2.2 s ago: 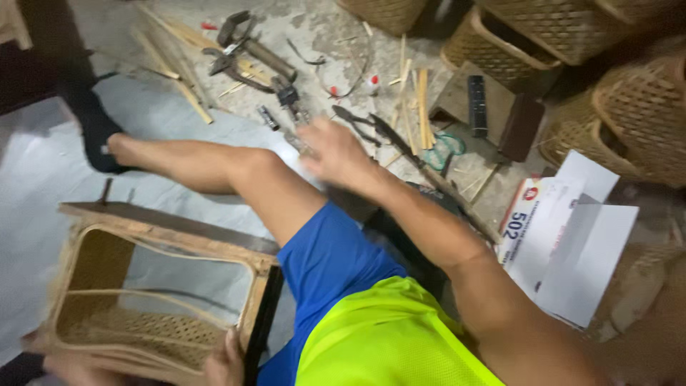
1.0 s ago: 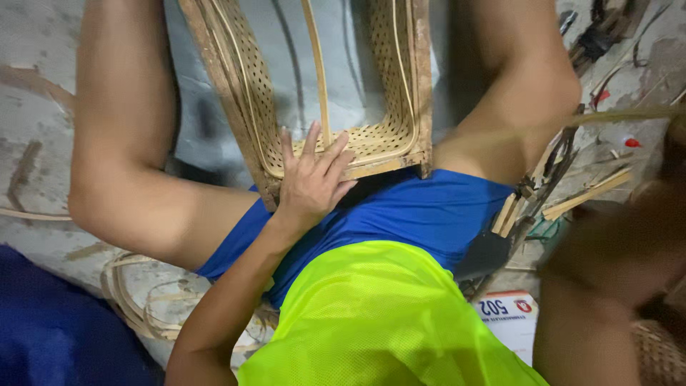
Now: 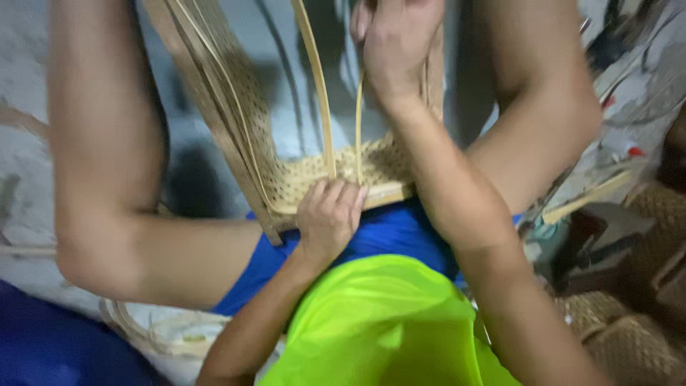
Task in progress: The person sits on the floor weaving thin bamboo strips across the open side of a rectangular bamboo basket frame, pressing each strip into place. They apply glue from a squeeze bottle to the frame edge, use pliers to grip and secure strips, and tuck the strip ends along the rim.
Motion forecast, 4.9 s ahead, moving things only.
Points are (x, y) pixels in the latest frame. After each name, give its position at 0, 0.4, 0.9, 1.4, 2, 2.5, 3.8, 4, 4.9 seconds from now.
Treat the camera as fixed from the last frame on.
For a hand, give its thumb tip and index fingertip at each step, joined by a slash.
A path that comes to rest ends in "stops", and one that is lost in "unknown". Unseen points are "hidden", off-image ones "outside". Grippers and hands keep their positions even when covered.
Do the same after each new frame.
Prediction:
woven bamboo basket in wooden frame: (311, 91) (294, 56) (300, 59) (268, 39) (289, 62) (320, 67) (345, 85) (347, 87) (346, 94)
long bamboo strip: (359, 91) (371, 48) (375, 67) (356, 93) (365, 89) stops
glue squeeze bottle with red nozzle: (620, 153) (620, 153) (620, 153) (620, 153) (605, 152) hidden (397, 189) (400, 191) (433, 193)
left hand: (367, 193)/(356, 191) (365, 182)/(355, 186) (366, 182)/(353, 187) (341, 165)/(336, 167) (314, 195)/(309, 175) (249, 161)/(212, 130) (288, 175)/(245, 124) (290, 176)/(246, 126) (286, 181)/(242, 131)
right hand: outside outside outside outside (600, 143)/(626, 154) (577, 121)/(615, 105) (394, 194)/(396, 176) (396, 191)/(397, 175) (424, 197)/(431, 180)

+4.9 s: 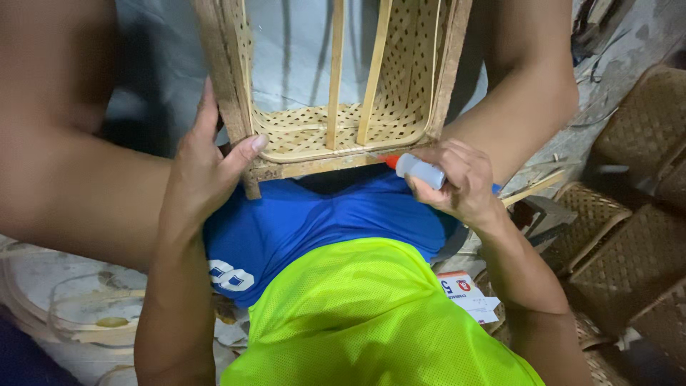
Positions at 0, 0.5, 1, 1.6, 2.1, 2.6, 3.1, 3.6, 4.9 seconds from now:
woven bamboo basket in wooden frame: (338, 54) (326, 55) (318, 50) outside outside outside (318, 8) (311, 9) outside
glue squeeze bottle with red nozzle: (418, 169) (435, 172) (448, 168) outside outside outside outside outside (613, 93)
left hand: (263, 138)/(214, 71) (260, 140)/(219, 69) (254, 142)/(214, 75) (345, 242)/(360, 173) (232, 55)/outside (249, 61)/outside (248, 66)/outside (245, 66)/outside (150, 37)/outside
right hand: (408, 173)/(419, 156) (426, 172)/(440, 158) (440, 170)/(454, 156) outside outside outside outside outside (590, 121)/(603, 81)

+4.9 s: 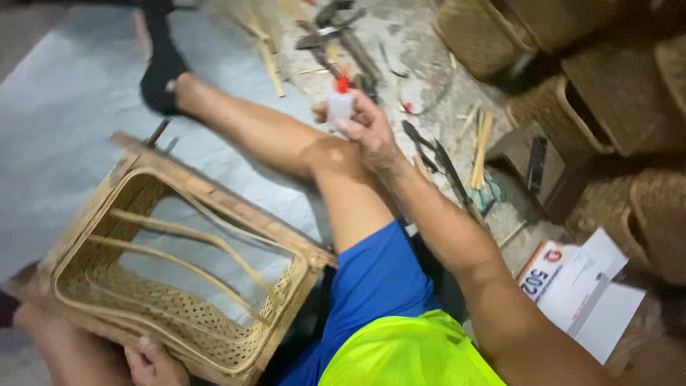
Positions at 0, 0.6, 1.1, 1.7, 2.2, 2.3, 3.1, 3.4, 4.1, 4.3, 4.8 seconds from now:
woven bamboo basket in wooden frame: (177, 268) (175, 248) (185, 233) (162, 206) (210, 273) (224, 266) (242, 252) (237, 252) (205, 276) (219, 277) (224, 283)
glue squeeze bottle with red nozzle: (341, 105) (422, 102) (432, 108) stops
short bamboo strip: hidden hidden hidden hidden hidden hidden hidden hidden hidden (484, 139) (492, 118)
left hand: (145, 339)/(130, 318) outside outside (107, 335)/(109, 333) (286, 331)/(248, 317) (296, 322)/(262, 299) (292, 312)/(274, 299) (283, 307)/(265, 300) (278, 335)/(255, 337) (273, 344)/(251, 348) (282, 340)/(262, 346)
right hand: (348, 128)/(335, 104) (407, 97)/(424, 78) (324, 268)/(314, 263) (291, 179)/(273, 173) (311, 227)/(297, 223) (317, 268)/(293, 254) (305, 294)/(283, 285) (293, 295)/(273, 287) (324, 268)/(315, 262) (464, 131)/(461, 130) (480, 131)/(484, 126)

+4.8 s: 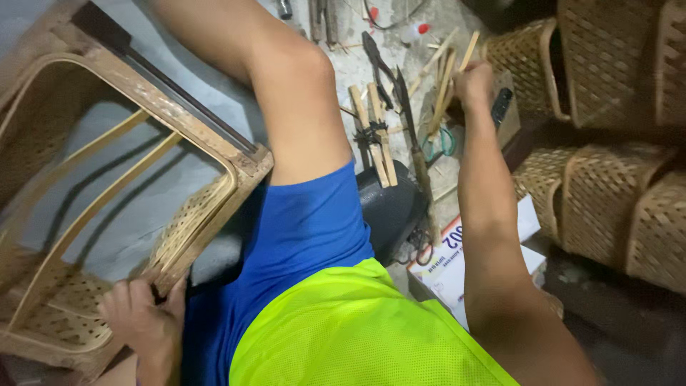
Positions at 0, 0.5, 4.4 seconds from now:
woven bamboo basket in wooden frame: (107, 204) (106, 189) (114, 188)
short bamboo strip: (468, 54) hidden (46, 147)
left hand: (185, 274)/(158, 281) (205, 248)/(181, 240) (2, 155)/outside
right hand: (452, 67)/(457, 61) (155, 53)/(151, 58) (68, 167)/(55, 157)

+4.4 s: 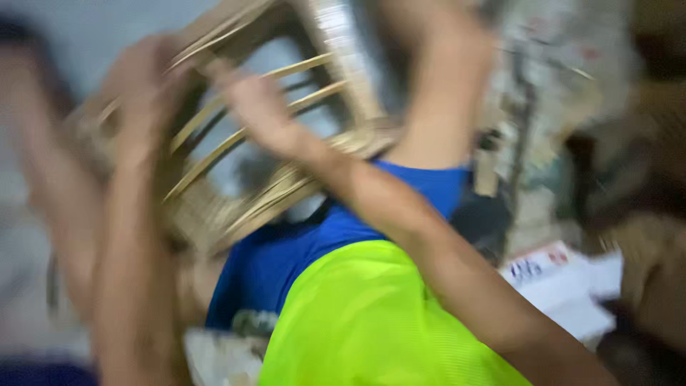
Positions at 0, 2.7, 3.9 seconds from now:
woven bamboo basket in wooden frame: (247, 123) (251, 125) (280, 100)
short bamboo strip: (220, 73) (280, 98) (280, 98)
short bamboo strip: hidden (272, 36) (302, 83)
left hand: (184, 70)/(171, 55) (238, 30)/(234, 13) (301, 201)/(284, 180)
right hand: (225, 94)/(219, 83) (294, 60)/(271, 27) outside

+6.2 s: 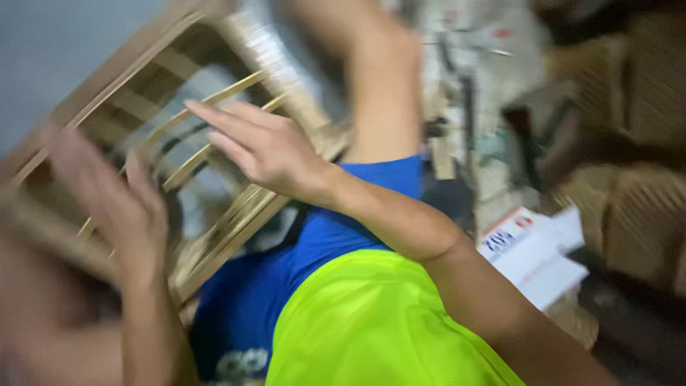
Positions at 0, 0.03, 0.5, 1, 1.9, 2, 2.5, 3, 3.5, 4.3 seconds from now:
woven bamboo basket in wooden frame: (171, 161) (171, 161) (171, 161) (195, 117) (204, 119) (205, 120) (207, 124) (160, 155) (160, 147) (188, 128)
short bamboo strip: hidden hidden hidden hidden (133, 168) (139, 169) (137, 174) (128, 188) stops
left hand: (139, 158)/(73, 130) (151, 160)/(85, 136) (115, 199)/(76, 183) (225, 240)/(201, 225) (216, 216)/(219, 221) (216, 217)/(219, 218) (220, 223)/(219, 224) (180, 244)/(172, 241) (104, 261)/(60, 256) (166, 244)/(137, 219)
right hand: (235, 137)/(225, 102) (278, 119)/(275, 85) (489, 52)/(500, 49) outside (121, 127)/(97, 94) (120, 128)/(91, 96) (98, 151)/(63, 117) (454, 70)/(455, 80) (376, 60)/(377, 46) (296, 199)/(285, 168)

